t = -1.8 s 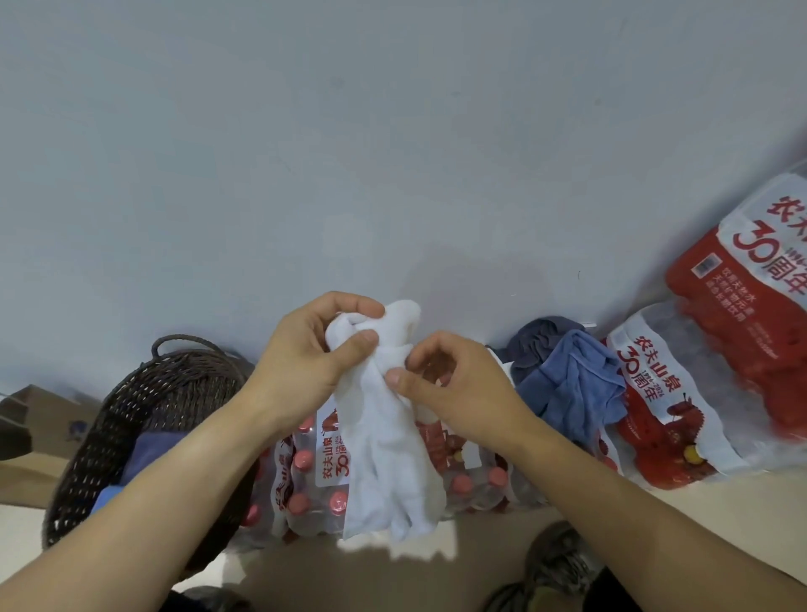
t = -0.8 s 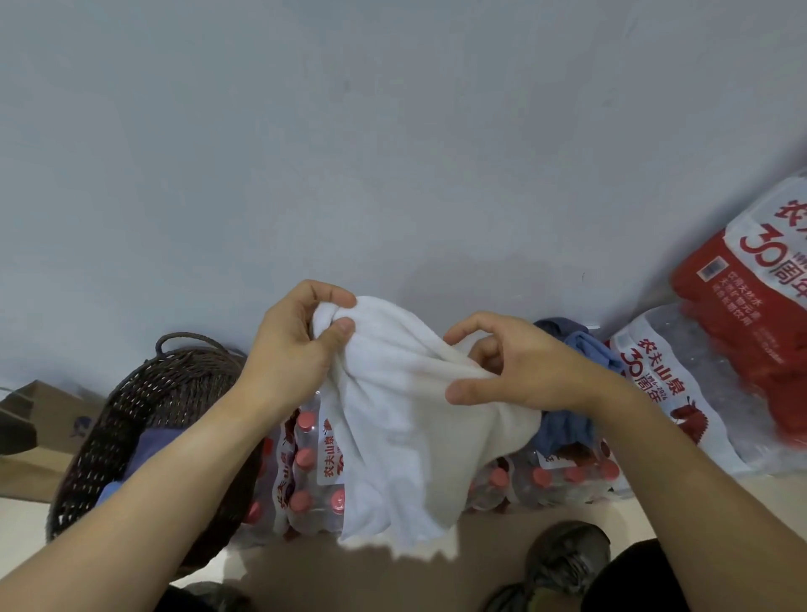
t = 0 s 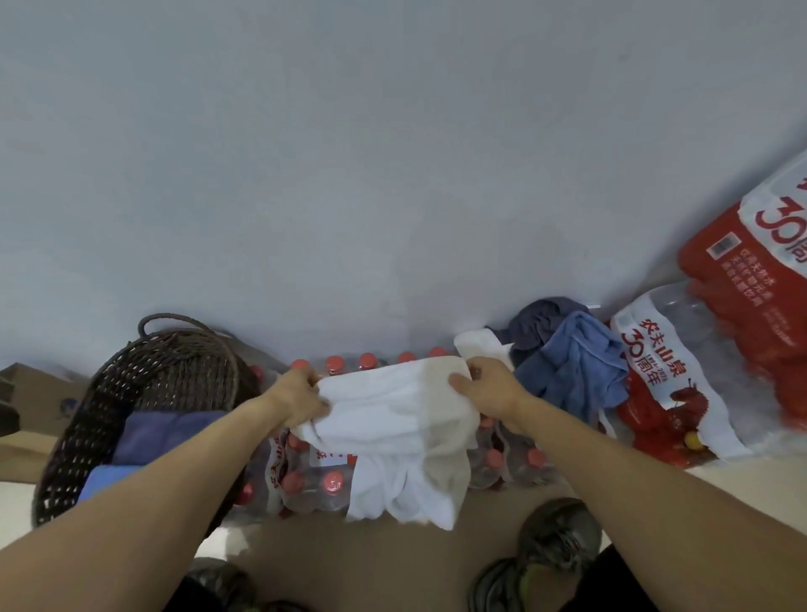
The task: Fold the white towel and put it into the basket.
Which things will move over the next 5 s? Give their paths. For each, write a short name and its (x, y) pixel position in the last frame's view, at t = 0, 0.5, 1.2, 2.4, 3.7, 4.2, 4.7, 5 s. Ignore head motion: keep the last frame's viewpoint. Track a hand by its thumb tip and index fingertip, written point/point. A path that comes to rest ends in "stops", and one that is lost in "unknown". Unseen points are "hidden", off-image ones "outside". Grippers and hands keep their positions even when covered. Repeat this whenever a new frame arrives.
white towel: (397, 429) (394, 424) (395, 425) (398, 444) (389, 443) (396, 443) (405, 496) (389, 491)
left hand: (322, 411)/(317, 392) (327, 376)/(322, 378) (318, 435)/(312, 434) (326, 480)/(313, 490) (308, 495)/(293, 503) (334, 445)/(339, 454) (401, 422)/(393, 386) (380, 406)/(373, 407)
right hand: (451, 373)/(455, 381) (465, 368)/(466, 372) (493, 407)/(496, 419) (485, 476)/(477, 483) (435, 495)/(437, 504) (354, 499)/(367, 476) (390, 381)/(378, 402) (394, 523)/(390, 460)

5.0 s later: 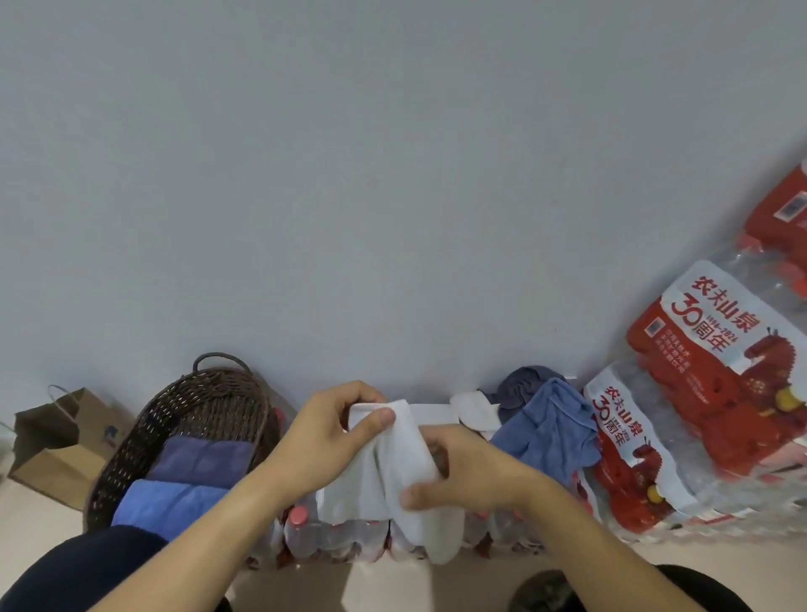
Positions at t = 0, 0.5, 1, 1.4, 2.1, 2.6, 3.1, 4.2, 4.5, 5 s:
white towel: (393, 474) (421, 460) (396, 468) (390, 472) (395, 475) (395, 473) (392, 472) (382, 471) (379, 475) (372, 475)
left hand: (392, 407)/(386, 411) (373, 394)/(372, 399) (358, 450)/(341, 440) (324, 428)/(321, 438) (327, 412)/(323, 411) (329, 410)/(325, 421) (319, 406)/(321, 398) (341, 535)/(324, 540) (323, 549)/(316, 552) (303, 549)/(280, 550)
right hand: (396, 497)/(395, 459) (481, 447)/(476, 439) (435, 401)/(436, 398) (445, 421)/(449, 416) (448, 405)/(455, 405) (454, 400)/(455, 403) (443, 401)/(456, 408) (364, 416)/(360, 420) (330, 406)/(334, 395) (329, 402)/(337, 401)

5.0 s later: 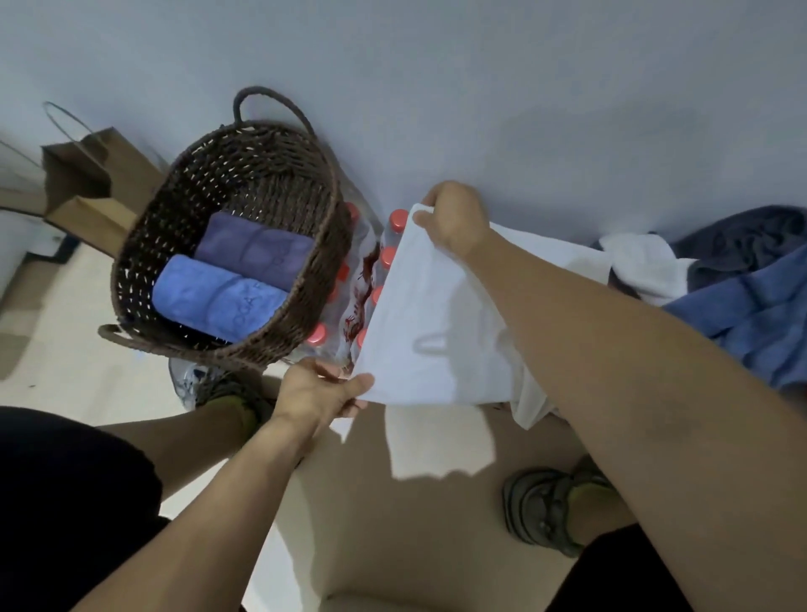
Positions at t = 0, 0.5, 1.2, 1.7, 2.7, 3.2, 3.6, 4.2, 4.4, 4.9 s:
white towel: (467, 318) (467, 324) (481, 319) (485, 320) (483, 324) (488, 324) (486, 322) (492, 321) stops
left hand: (369, 380)/(341, 374) (381, 397)/(351, 396) (462, 282)/(454, 245) (464, 283)/(457, 244) (589, 265)/(588, 259) (612, 255)/(601, 252) (607, 235)/(594, 233) (611, 240)/(603, 226) (571, 215)/(572, 196) (466, 290)/(447, 245)
right hand: (422, 210)/(432, 212) (407, 230)/(413, 213) (513, 378)/(556, 375) (567, 397)/(583, 398) (561, 435)/(576, 439) (565, 430)/(576, 455) (583, 420)/(599, 463) (594, 415)/(604, 439) (598, 484)/(627, 482) (535, 306)/(562, 265)

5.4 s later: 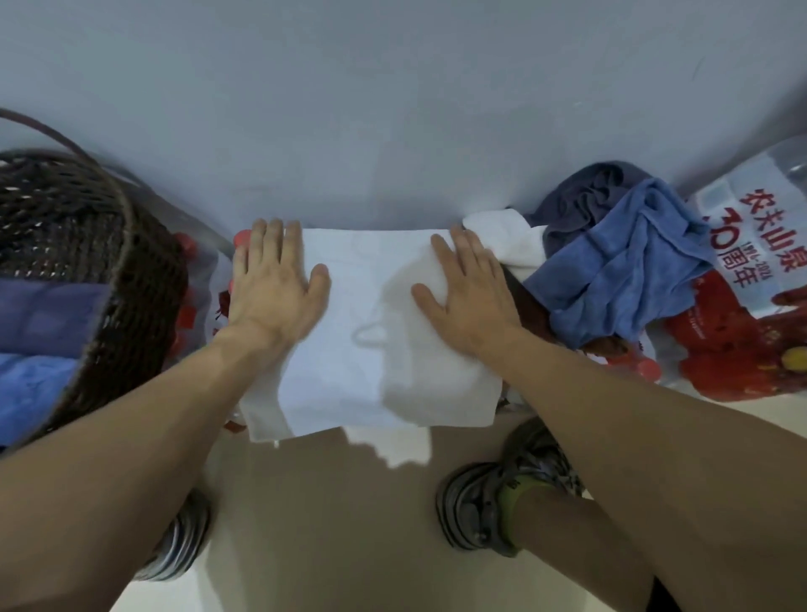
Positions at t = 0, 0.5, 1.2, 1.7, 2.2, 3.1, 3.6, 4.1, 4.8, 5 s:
white towel: (368, 328) (376, 332) (374, 333) (373, 340) (366, 332) (383, 306) (383, 314) (378, 311) (381, 312) (385, 319)
left hand: (315, 269)/(289, 231) (353, 277)/(342, 230) (459, 376)/(463, 325) (488, 338)/(474, 325) (463, 311)/(461, 332) (331, 362)/(333, 353) (280, 326)/(278, 324) (274, 262)/(280, 279) (263, 269)/(253, 281) (267, 282)/(259, 290)
right hand: (419, 285)/(441, 236) (446, 277)/(459, 252) (475, 404)/(483, 410) (506, 394)/(507, 395) (469, 281)/(480, 303) (502, 273)/(499, 287) (505, 305)/(504, 312) (470, 300)/(480, 302) (496, 301)/(517, 292) (489, 301)/(512, 309)

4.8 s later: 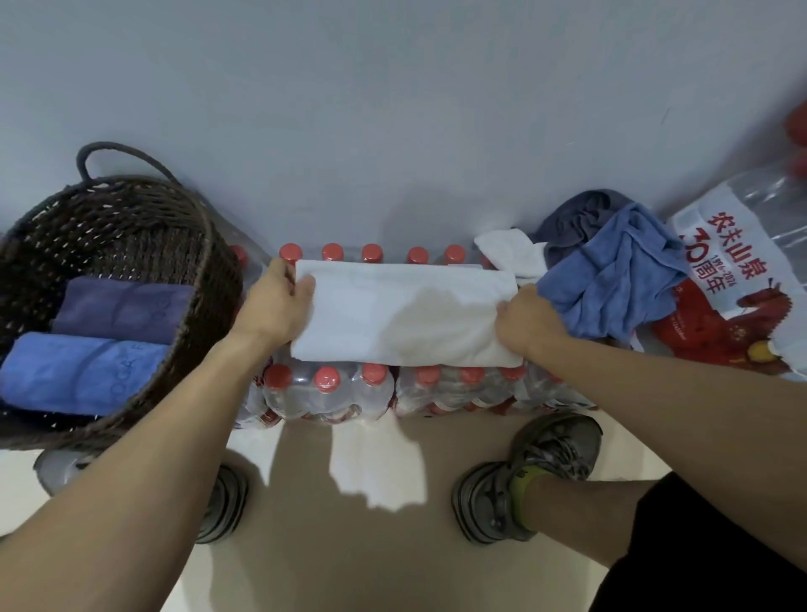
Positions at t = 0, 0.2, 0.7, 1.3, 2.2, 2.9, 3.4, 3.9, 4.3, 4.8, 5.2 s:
white towel: (406, 314) (409, 320) (394, 322) (396, 276) (395, 343) (399, 338) (392, 341) (400, 340) (383, 343) (343, 339) (337, 340)
left hand: (309, 275)/(299, 285) (310, 287)/(301, 294) (297, 297)/(278, 306) (259, 207)/(258, 225) (300, 316)/(287, 341) (294, 292)/(280, 294) (393, 345)/(381, 299) (385, 342)/(365, 299) (380, 282)/(382, 310) (325, 319)/(330, 315) (330, 342)/(280, 353)
right hand: (505, 306)/(522, 299) (498, 306)/(518, 315) (467, 335)/(476, 324) (515, 227)/(515, 253) (490, 325)/(494, 339) (492, 323)/(505, 327) (463, 339)/(471, 332) (479, 299)/(481, 315) (422, 295)/(439, 273) (357, 354)/(356, 330) (340, 396)/(337, 341)

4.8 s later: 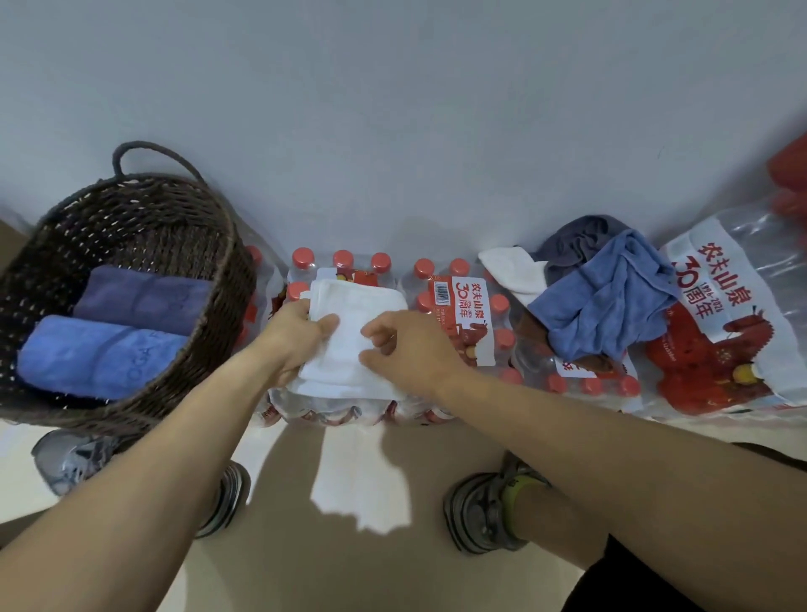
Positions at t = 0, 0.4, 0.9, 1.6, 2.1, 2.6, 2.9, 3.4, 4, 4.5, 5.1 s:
white towel: (351, 339) (344, 340) (375, 341) (450, 340) (446, 337) (451, 347) (446, 348) (449, 367) (451, 373) (469, 345) (305, 265)
left hand: (334, 319)/(338, 316) (337, 342)/(288, 351) (373, 336)/(372, 306) (436, 340)/(432, 330) (416, 390)/(423, 361) (422, 327)/(414, 333) (413, 323)/(404, 326) (438, 353)/(414, 366) (451, 366)/(418, 372) (476, 344)/(461, 325) (292, 223)/(314, 212)
right hand: (364, 353)/(364, 331) (345, 393)/(344, 342) (385, 344)/(362, 255) (476, 328)/(478, 319) (464, 413)/(455, 353) (464, 345)/(465, 332) (467, 332)/(480, 319) (462, 333)/(478, 327) (466, 339)/(479, 332) (484, 341)/(471, 282) (330, 278)/(330, 272)

